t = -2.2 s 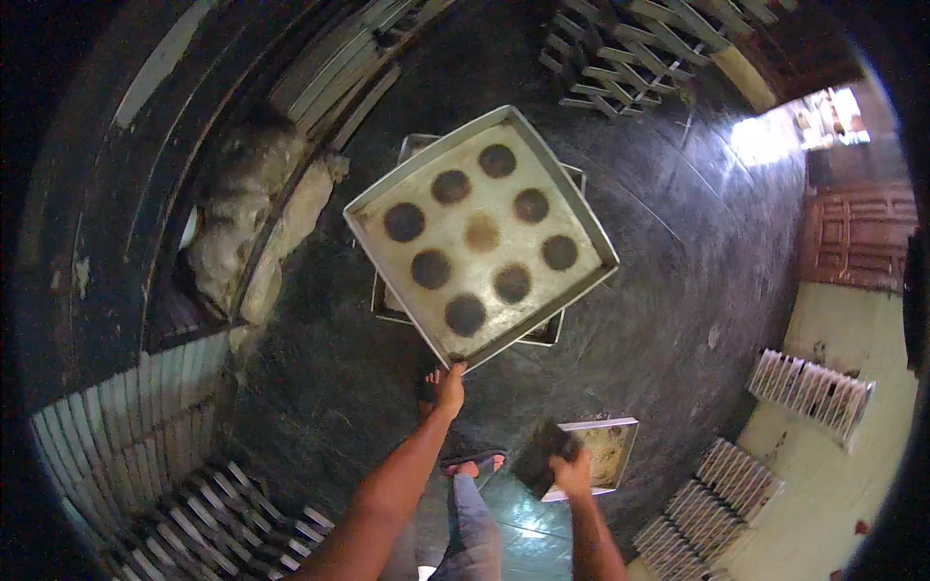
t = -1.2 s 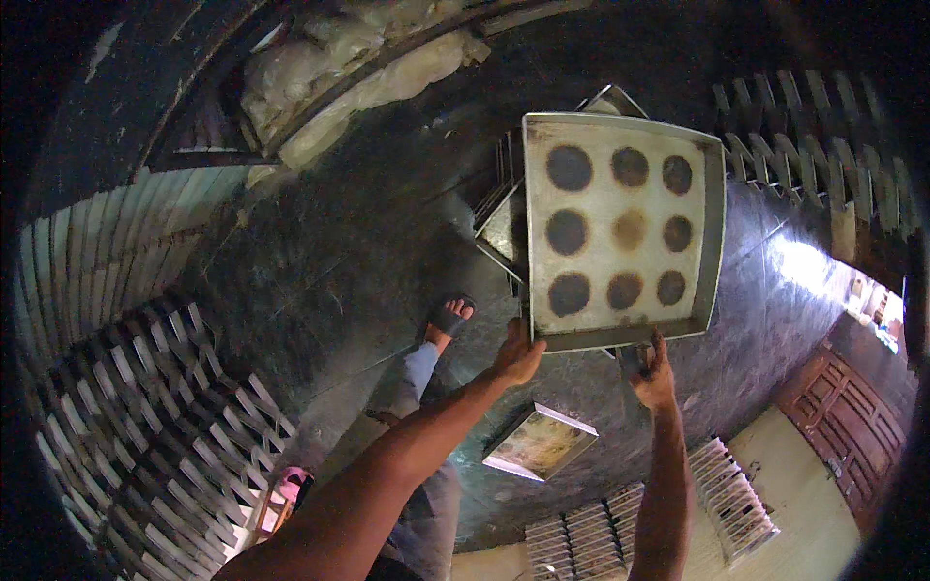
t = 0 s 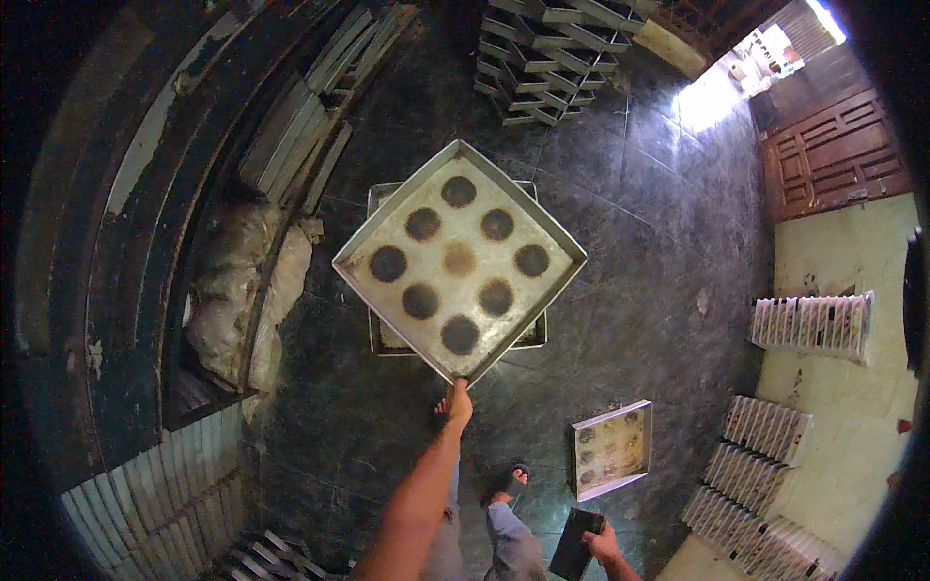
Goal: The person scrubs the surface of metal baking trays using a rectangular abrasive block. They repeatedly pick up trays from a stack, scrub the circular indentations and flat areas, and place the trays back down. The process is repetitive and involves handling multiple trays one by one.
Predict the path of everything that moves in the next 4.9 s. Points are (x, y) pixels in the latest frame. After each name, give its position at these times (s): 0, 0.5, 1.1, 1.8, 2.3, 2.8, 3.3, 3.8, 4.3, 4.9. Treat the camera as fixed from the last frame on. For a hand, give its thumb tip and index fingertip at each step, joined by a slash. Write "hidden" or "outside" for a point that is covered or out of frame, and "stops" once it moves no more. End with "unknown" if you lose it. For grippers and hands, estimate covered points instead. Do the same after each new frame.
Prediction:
square metal baking tray: (459, 260) (530, 314) stops
rectangular scraper block: (575, 543) (642, 502) (587, 580) outside hidden outside outside outside hidden hidden
left hand: (468, 383)/(465, 384) (445, 485)/(424, 475) outside unknown
right hand: (583, 535)/(588, 519) (641, 514)/(645, 496) (576, 542)/(571, 512) outside unknown

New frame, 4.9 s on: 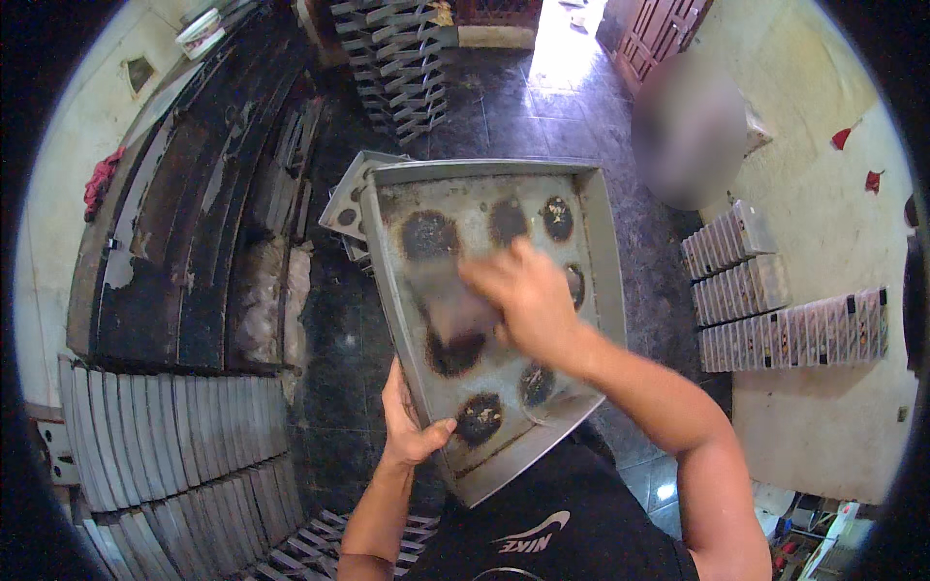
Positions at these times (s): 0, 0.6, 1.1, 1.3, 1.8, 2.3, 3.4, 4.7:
square metal baking tray: (501, 312) (518, 324) (512, 335) (510, 334) (493, 325) (484, 287) (567, 223) (542, 299)
rectangular scraper block: (462, 299) (475, 254) (470, 317) (479, 356) (490, 378) (523, 264) (675, 171) (506, 254)
left hand: (451, 420)/(419, 338) (461, 422)/(433, 338) (455, 424)/(430, 345) (448, 422)/(424, 346) (418, 416)/(399, 354) (423, 409)/(387, 341) (402, 274)/(440, 234) (516, 370)/(480, 307)
right hand: (493, 307)/(475, 271) (506, 276)/(487, 238) (510, 312)/(490, 284) (516, 363)/(494, 335) (521, 384)/(503, 359) (531, 289)/(535, 275) (678, 168)/(669, 158) (535, 279)/(505, 245)

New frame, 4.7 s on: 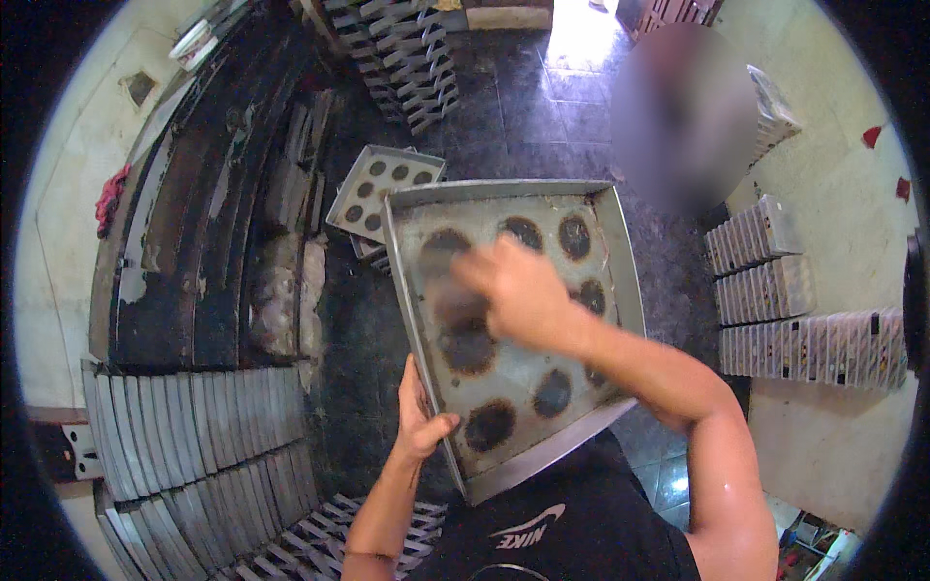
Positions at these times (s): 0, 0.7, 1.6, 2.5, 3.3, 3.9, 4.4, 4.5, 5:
square metal baking tray: (517, 322) (520, 328) (517, 333) (444, 247) (492, 268) (468, 247) (519, 276) (515, 287) (495, 305)
rectangular scraper block: (462, 290) (509, 283) (494, 289) (587, 300) (624, 221) (608, 270) (641, 309) (638, 309) (590, 344)
left hand: (459, 417)/(437, 345) (463, 420)/(434, 348) (463, 425)/(433, 355) (469, 401)/(395, 372) (318, 302)/(340, 264) (368, 352)/(350, 317) (389, 401)/(400, 337) (406, 394)/(408, 342) (410, 427)/(415, 352)
right hand: (495, 316)/(459, 283) (527, 306)/(521, 286) (517, 308)/(493, 274) (626, 305)/(590, 294) (640, 217)/(636, 190) (634, 263)/(634, 247) (667, 298)/(660, 285) (661, 299)/(657, 279) (623, 369)/(571, 348)

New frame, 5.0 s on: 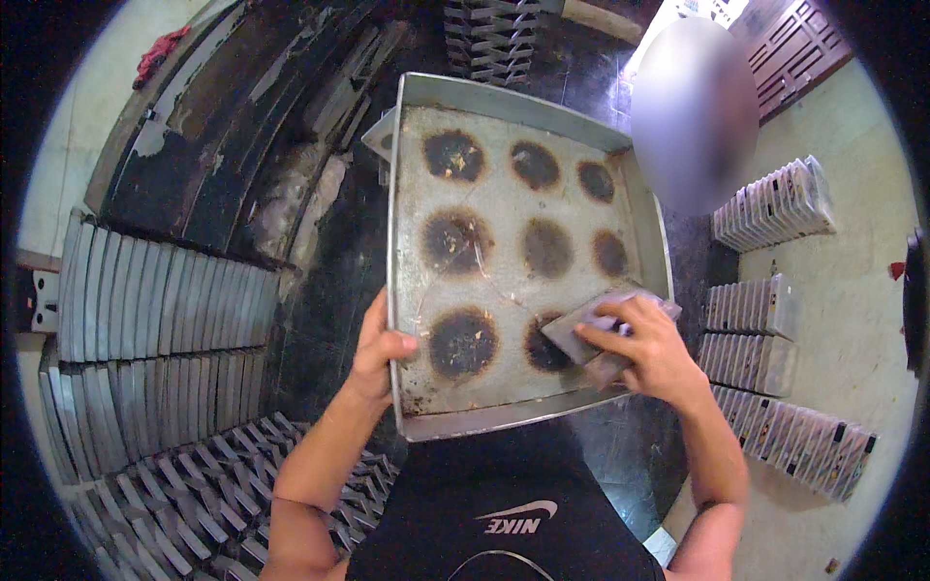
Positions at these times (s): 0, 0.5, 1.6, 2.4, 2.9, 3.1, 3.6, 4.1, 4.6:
square metal baking tray: (538, 251) (534, 270) (586, 289) (567, 295) (553, 299) (552, 302) (541, 292) (554, 279) (548, 306)
rectangular scraper block: (603, 328) (519, 330) (538, 337) (531, 240) (501, 243) (509, 212) (484, 260) (572, 294) (571, 367)
left hand: (410, 344)/(434, 273) (434, 391)/(435, 294) (450, 396)/(456, 298) (454, 403)/(450, 310) (438, 398)/(446, 308) (434, 391)/(444, 307) (424, 376)/(434, 297) (452, 316)/(465, 262) (506, 274)/(510, 280)
right hand: (623, 365)/(588, 324) (520, 408)/(482, 393) (531, 413)/(495, 391) (547, 293)/(528, 233) (521, 273)/(502, 228) (521, 258)/(508, 220) (508, 293)/(492, 258) (580, 314)/(590, 292) (597, 362)/(582, 366)

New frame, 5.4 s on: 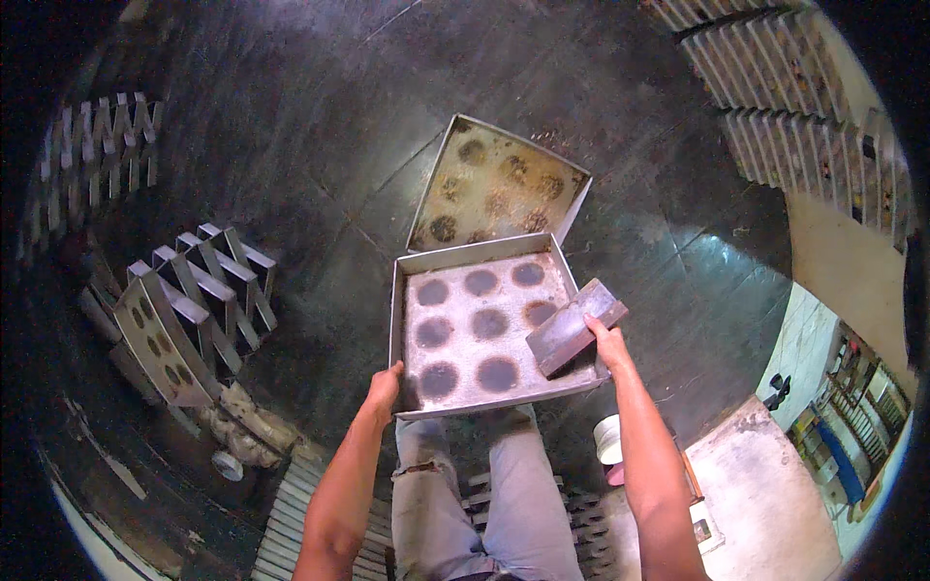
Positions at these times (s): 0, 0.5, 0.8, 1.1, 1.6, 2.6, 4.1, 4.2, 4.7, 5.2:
square metal baking tray: (488, 324) (496, 322) (496, 331) (490, 296) (490, 281) (624, 281) (470, 361) (459, 368) (276, 392) (179, 376)
rectangular scraper block: (575, 328) (581, 324) (584, 319) (590, 331) (597, 327) hidden (568, 396) (568, 402) (395, 416) (219, 467)
left hand: (399, 362)/(406, 374) (389, 328)/(392, 349) (389, 330)/(391, 356) (380, 337)/(384, 365) (408, 377)/(394, 341) (474, 522)/(511, 513) (359, 403)/(361, 416) (352, 425)/(359, 434) (259, 470)/(274, 468) (200, 466)/(209, 454)
right hand: (588, 313)/(589, 314) (594, 306)/(598, 317) (591, 301)/(596, 316) (604, 316)/(606, 307) (596, 332)/(599, 322) (547, 448)/(543, 405) (584, 400)/(588, 386) (584, 409)/(586, 396) (394, 442)/(437, 400) (237, 483)/(206, 459)

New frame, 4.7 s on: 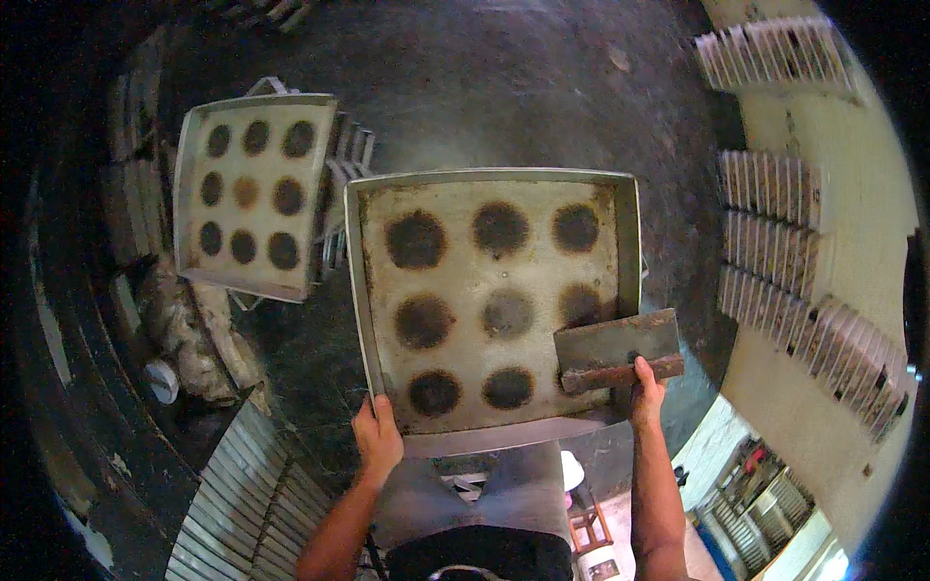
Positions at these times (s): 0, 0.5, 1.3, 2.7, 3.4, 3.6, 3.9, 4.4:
square metal baking tray: (503, 312) (438, 245) (572, 336) (504, 314) (276, 119) (273, 118) (284, 127) (285, 125)
rectangular scraper block: (619, 352) (427, 371) (625, 292) (578, 377) (383, 102) (367, 96) (352, 101) (368, 94)
left hand: (384, 395)/(386, 398) (321, 368)/(327, 357) (479, 392)/(464, 384) (406, 363)/(390, 357) (230, 224)/(228, 219) (239, 225)/(233, 222) (278, 255)/(289, 251) (259, 259)/(275, 255)
right hand: (640, 360)/(649, 345) (454, 393)/(420, 355) (607, 332)/(628, 301) (586, 377)/(583, 372) (380, 93)/(394, 93) (362, 88)/(375, 84) (357, 88)/(365, 83) (371, 91)/(381, 92)

